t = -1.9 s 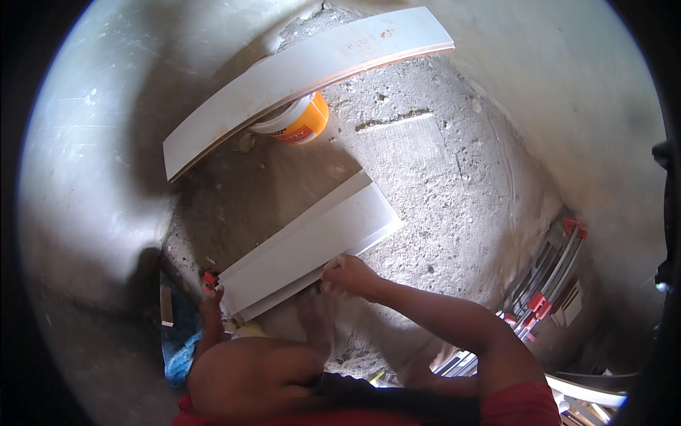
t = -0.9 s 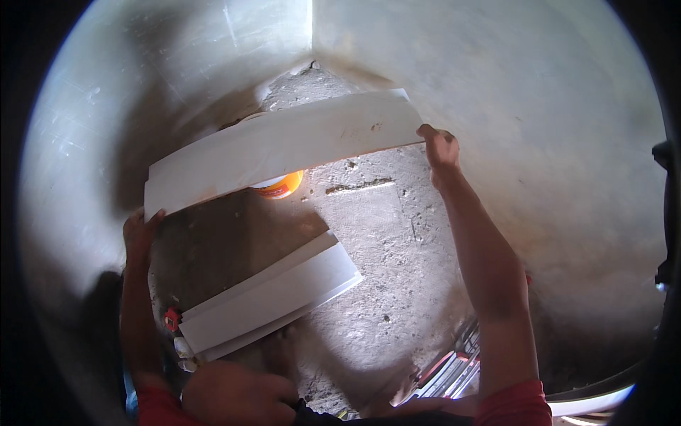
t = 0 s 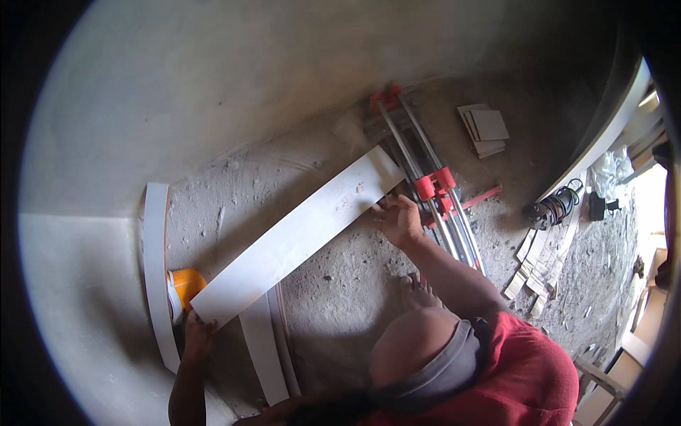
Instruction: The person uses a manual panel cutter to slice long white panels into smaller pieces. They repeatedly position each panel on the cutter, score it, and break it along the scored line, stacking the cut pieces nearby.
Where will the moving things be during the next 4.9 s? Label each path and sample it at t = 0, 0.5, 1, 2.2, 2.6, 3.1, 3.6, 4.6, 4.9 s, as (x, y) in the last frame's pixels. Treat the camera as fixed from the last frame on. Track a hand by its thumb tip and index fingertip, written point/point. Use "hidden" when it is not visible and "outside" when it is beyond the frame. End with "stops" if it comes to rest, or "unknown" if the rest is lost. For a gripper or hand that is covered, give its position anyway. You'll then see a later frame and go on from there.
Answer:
long white panel with reddish stains: (298, 234) (321, 199) (337, 185) (346, 176) (346, 177) (338, 181) stops
tile cutter sliding lever with orange and black grip: (451, 243) (451, 243) (451, 243) (451, 243) (451, 243) (451, 243) (451, 243) (471, 198) (463, 198)
left hand: (212, 321)/(207, 306) (220, 249)/(216, 247) (241, 228)/(236, 226) (247, 228)/(234, 226) (248, 229)/(235, 226) (250, 227)/(234, 226) (251, 226)/(239, 223) stops
right hand: (390, 198)/(382, 188) (385, 200)/(379, 189) (436, 145)/(443, 143) (438, 149)/(439, 138) (437, 147)/(439, 138) (453, 158)/(457, 145) (474, 337)/(482, 326) (479, 262)/(486, 233) (474, 259)/(484, 229)

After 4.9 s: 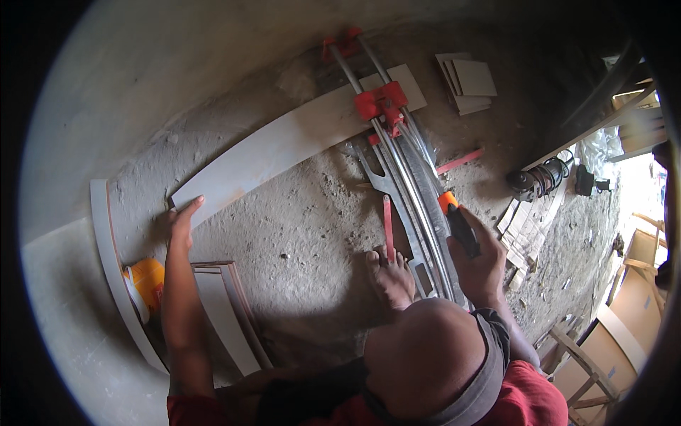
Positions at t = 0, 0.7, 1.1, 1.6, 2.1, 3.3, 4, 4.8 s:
tile cutter sliding lever with orange and black grip: (448, 202) (447, 194) (443, 201) (442, 204) (431, 168) (421, 136) (440, 147) (447, 247)
right hand: (452, 241)/(466, 207) (452, 234)/(464, 203) (449, 235)/(458, 207) (447, 228)/(450, 209) (438, 192)/(439, 172) (423, 162)/(421, 162) (436, 183)/(439, 170) (418, 97)/(421, 105)

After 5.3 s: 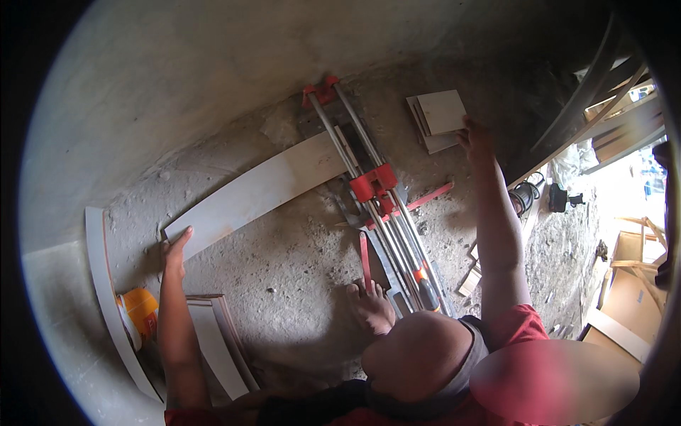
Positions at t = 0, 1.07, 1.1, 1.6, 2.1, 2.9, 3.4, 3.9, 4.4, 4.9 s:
long white panel with reddish stains: (262, 190) (231, 292) (228, 305) (230, 353) (225, 351) (213, 351) stops
long white panel: (107, 307) (107, 307) (107, 307) (107, 307) (107, 307) (135, 312) (227, 250) (252, 215) (280, 189) (289, 179)
left hand: (191, 231)/(173, 234) (188, 351)/(196, 349) (195, 370)/(203, 369) (261, 420)/(270, 417) (246, 419)/(255, 421) (149, 404)/(153, 397) (141, 316)/(146, 316) (149, 274)/(155, 281) (183, 240)/(176, 247) (187, 236)/(178, 240)
right hand: (462, 115)/(462, 116) (274, 253)/(274, 257) (266, 272)/(266, 274) (231, 348)/(241, 348) (237, 355)/(249, 356) (167, 211)/(173, 214) (337, 208)/(327, 198) (333, 208)/(322, 198) (392, 138)/(403, 140) (393, 147)/(394, 147)

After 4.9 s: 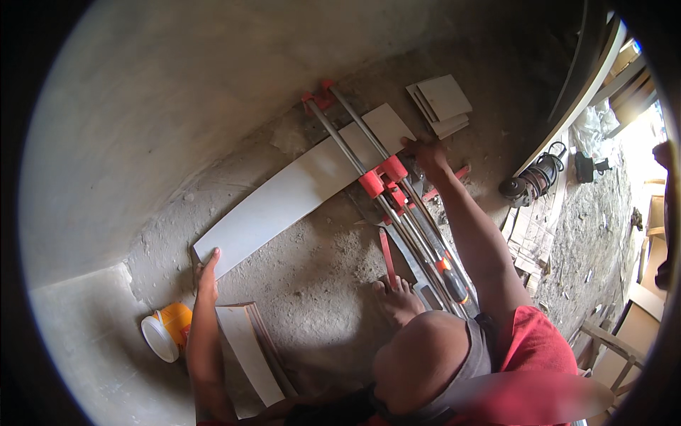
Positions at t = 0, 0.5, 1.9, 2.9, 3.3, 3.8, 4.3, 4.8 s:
right hand: (404, 139)/(405, 139) (398, 140)/(402, 139) (396, 143)/(403, 142) (403, 150)/(404, 143) (401, 149)/(404, 142) (410, 152)/(418, 137) (462, 319)/(474, 311) (460, 291)/(473, 271)

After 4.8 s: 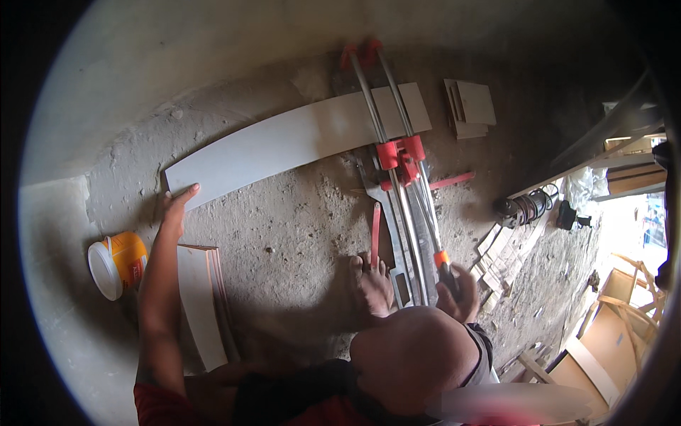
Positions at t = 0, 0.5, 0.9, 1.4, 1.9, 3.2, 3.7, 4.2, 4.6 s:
tile cutter sliding lever with orange and black grip: (442, 260) (446, 224) (441, 223) (439, 199) (443, 215) (435, 220) stops
right hand: (438, 287)/(453, 271) (451, 251)/(455, 222) (444, 246)/(449, 221) (451, 226)/(453, 200) (453, 240)/(455, 218) (442, 244)/(445, 223) (442, 242)/(444, 223) (439, 249)/(443, 227) (435, 251)/(440, 230)

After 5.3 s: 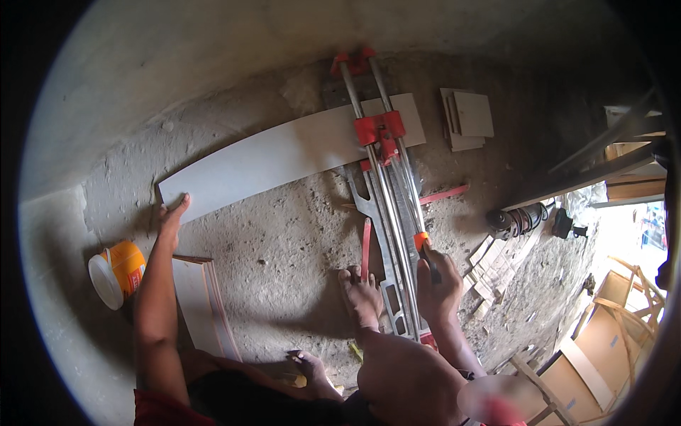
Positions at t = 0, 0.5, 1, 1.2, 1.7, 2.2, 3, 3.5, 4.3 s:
tile cutter sliding lever with orange and black grip: (422, 242) (421, 238) (426, 227) (429, 235) (423, 241) (422, 243) (412, 193) (415, 158) (412, 165)
right hand: (423, 264)/(427, 249) (422, 259)/(425, 244) (429, 251)/(432, 231) (433, 260)/(436, 239) (427, 263)/(430, 245) (424, 265)/(427, 251) (416, 214)/(420, 194) (424, 187)/(428, 161) (410, 197)/(413, 197)

